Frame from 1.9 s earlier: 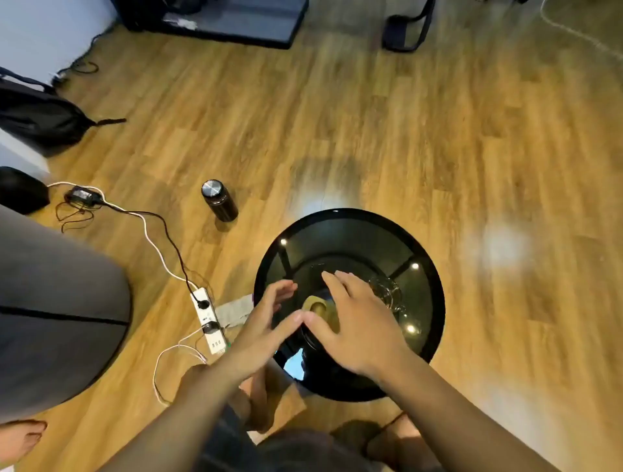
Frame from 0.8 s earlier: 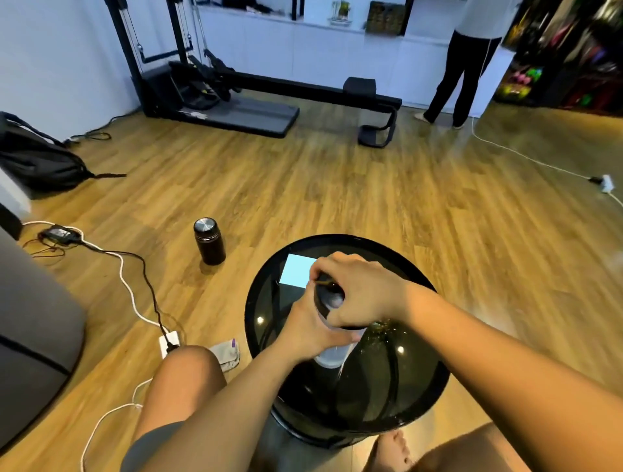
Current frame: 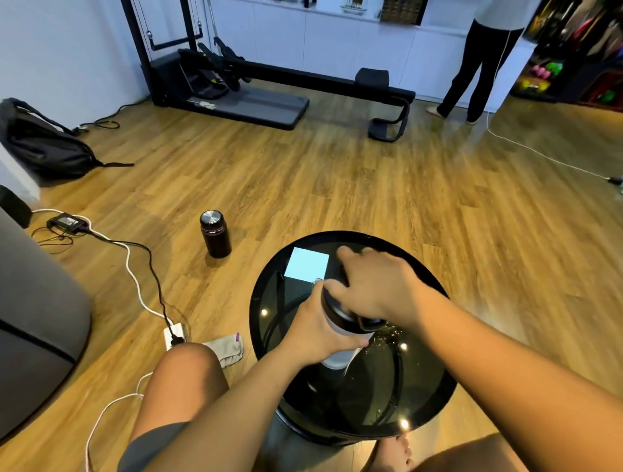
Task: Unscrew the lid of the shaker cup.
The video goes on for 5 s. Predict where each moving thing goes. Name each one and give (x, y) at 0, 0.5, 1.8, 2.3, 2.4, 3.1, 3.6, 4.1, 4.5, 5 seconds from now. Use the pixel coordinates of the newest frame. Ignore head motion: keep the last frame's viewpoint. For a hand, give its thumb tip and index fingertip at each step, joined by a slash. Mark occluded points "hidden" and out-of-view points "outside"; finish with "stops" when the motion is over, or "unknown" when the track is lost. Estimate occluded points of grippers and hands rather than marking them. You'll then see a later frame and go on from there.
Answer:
left hand: (368, 341)/(342, 290) (368, 341)/(341, 288) (364, 341)/(344, 289) (366, 342)/(341, 283) (365, 344)/(341, 285) (359, 343)/(346, 307) (364, 346)/(343, 295) (367, 343)/(341, 288) (366, 343)/(341, 284) (365, 342)/(341, 283)
right hand: (326, 282)/(339, 263) (328, 280)/(338, 272) (329, 271)/(341, 266) (333, 261)/(346, 258) (336, 264)/(348, 264) (319, 309)/(320, 309) (315, 299)/(322, 300) (326, 287)/(335, 274) (332, 261)/(348, 252) (335, 263)/(352, 263)

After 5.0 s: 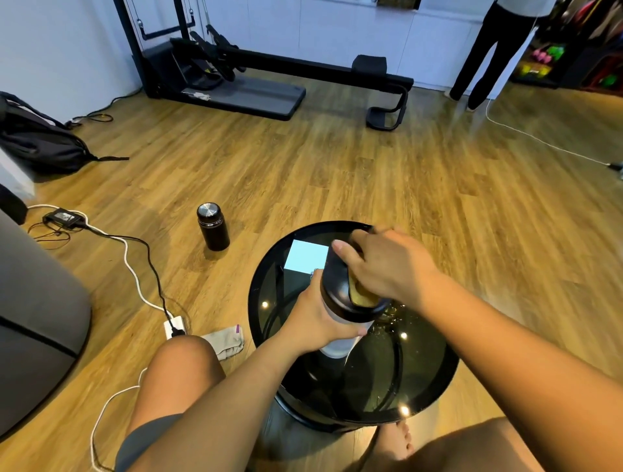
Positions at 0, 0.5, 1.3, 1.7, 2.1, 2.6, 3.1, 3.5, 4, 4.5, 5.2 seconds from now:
translucent plastic shaker cup: (342, 333) (341, 333) (341, 336) (340, 334) (342, 334) (341, 337) (341, 344) (342, 339) (342, 338) (343, 337) (340, 350)
black shaker lid with gold flip cap: (353, 289) (353, 290) (352, 293) (350, 291) (352, 290) (351, 292) (354, 288) (353, 294) (353, 294) (353, 292) (368, 283)
left hand: (364, 331)/(339, 272) (363, 331)/(340, 274) (362, 332)/(345, 285) (362, 331)/(340, 277) (363, 331)/(340, 275) (363, 326)/(345, 277) (364, 333)/(346, 295) (366, 334)/(345, 285) (367, 333)/(349, 285) (357, 338)/(342, 288) (355, 331)/(341, 291)
right hand: (332, 252)/(349, 252) (332, 249)/(350, 245) (302, 284)/(316, 287) (319, 258)/(339, 258) (326, 252)/(334, 247) (315, 269)/(328, 268) (301, 291)/(318, 298) (310, 279)/(323, 281) (303, 281)/(323, 289) (303, 280)/(322, 281) (287, 298)/(312, 300)

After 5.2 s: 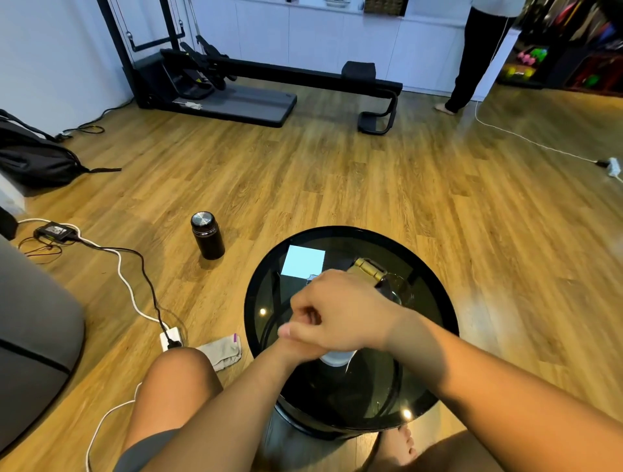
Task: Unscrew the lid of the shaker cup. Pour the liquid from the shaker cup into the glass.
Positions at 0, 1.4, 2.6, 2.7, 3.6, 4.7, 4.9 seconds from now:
translucent plastic shaker cup: (338, 356) (350, 316) (363, 300) (365, 296) (357, 276) (349, 268) (350, 268)
black shaker lid with gold flip cap: (362, 288) (442, 282) (448, 349) (448, 349) (442, 349) stops
left hand: (352, 336)/(337, 296) (366, 338)/(341, 279) (387, 304)/(364, 248) (390, 307)/(371, 246) (370, 310)/(385, 260) (363, 302)/(379, 245) (364, 303)/(379, 246)
right hand: (282, 306)/(307, 307) (426, 301)/(428, 258) (480, 334)/(439, 324) (480, 333)/(438, 323) (471, 336)/(424, 323) (466, 335)/(421, 321) (466, 334)/(420, 321)

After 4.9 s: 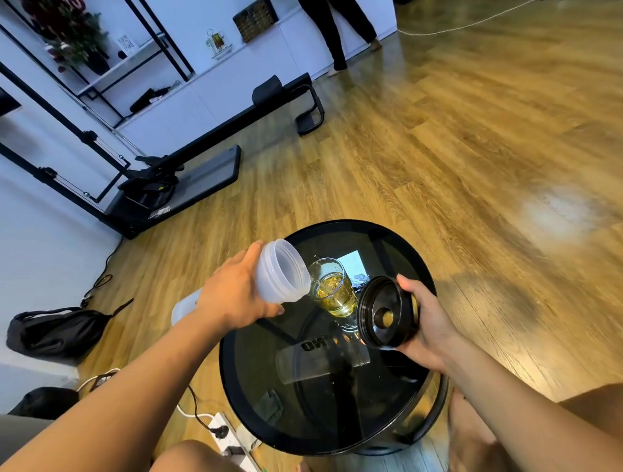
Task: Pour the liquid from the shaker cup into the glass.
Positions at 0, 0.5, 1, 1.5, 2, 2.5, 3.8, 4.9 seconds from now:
translucent plastic shaker cup: (248, 290) (248, 288) (246, 285) (243, 284) (243, 283) (240, 281) (235, 275) (231, 271)
left hand: (283, 314)/(270, 249) (283, 313)/(271, 248) (283, 310)/(272, 247) (282, 309)/(272, 245) (281, 309)/(271, 242) (280, 306)/(269, 242) (278, 298)/(268, 231) (276, 294)/(265, 225)

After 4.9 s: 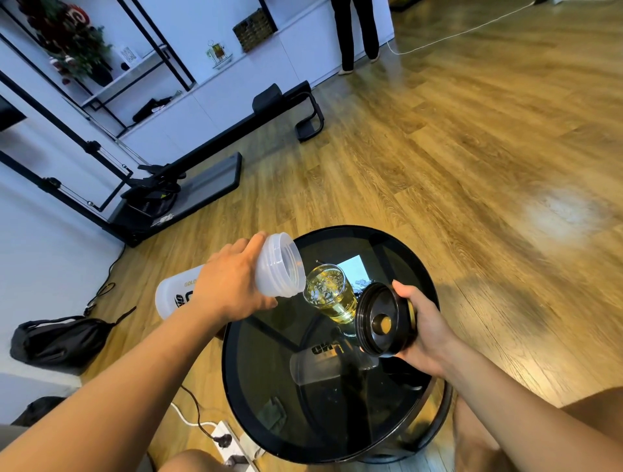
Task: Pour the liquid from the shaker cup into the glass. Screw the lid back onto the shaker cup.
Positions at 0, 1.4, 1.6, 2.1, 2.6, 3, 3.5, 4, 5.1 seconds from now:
translucent plastic shaker cup: (233, 279) (231, 220) (230, 220) (244, 244) (253, 343) (252, 358) (250, 363) (256, 378) (254, 380)
black shaker lid with gold flip cap: (385, 320) (385, 320) (385, 319) (385, 318) (380, 326) (277, 334) (203, 349) (200, 352) (223, 343)
left hand: (278, 301)/(266, 233) (267, 257)/(290, 213) (262, 260)/(289, 213) (291, 275)/(290, 215) (275, 336)/(221, 314) (279, 363)/(226, 332) (272, 368)/(226, 329) (270, 370)/(228, 325) (275, 367)/(226, 338)
right hand: (386, 291)/(365, 298) (386, 291)/(365, 297) (386, 290)/(366, 295) (385, 289)/(365, 297) (380, 297)/(362, 308) (246, 347)/(257, 306) (188, 377)/(192, 334) (173, 392)/(190, 332) (179, 360)/(197, 315)

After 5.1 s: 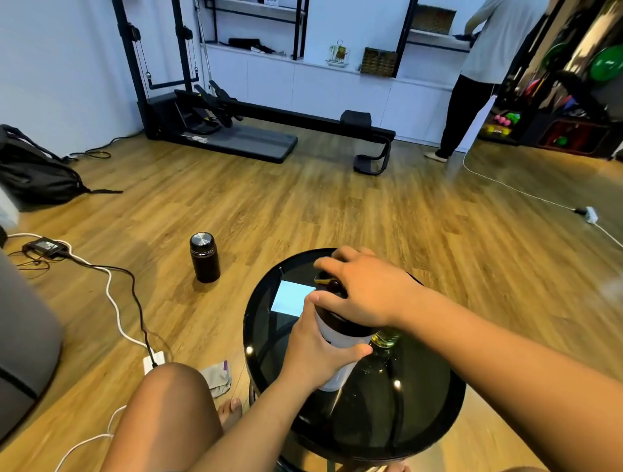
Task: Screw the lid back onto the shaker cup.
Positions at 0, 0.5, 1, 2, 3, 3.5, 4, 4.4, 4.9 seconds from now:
translucent plastic shaker cup: (340, 346) (339, 348) (340, 347) (338, 345) (338, 346) (338, 346) (344, 323) (345, 323) (334, 337)
black shaker lid with gold flip cap: (346, 302) (348, 303) (349, 304) (346, 298) (341, 296) (342, 304) (419, 251) (395, 263) (345, 304)
right hand: (311, 291)/(322, 263) (304, 284)/(321, 262) (308, 277)/(331, 274) (309, 276)/(335, 268) (335, 335)/(326, 284) (348, 334)/(309, 284) (442, 215)/(394, 226) (386, 257)/(373, 229) (340, 331)/(318, 280)

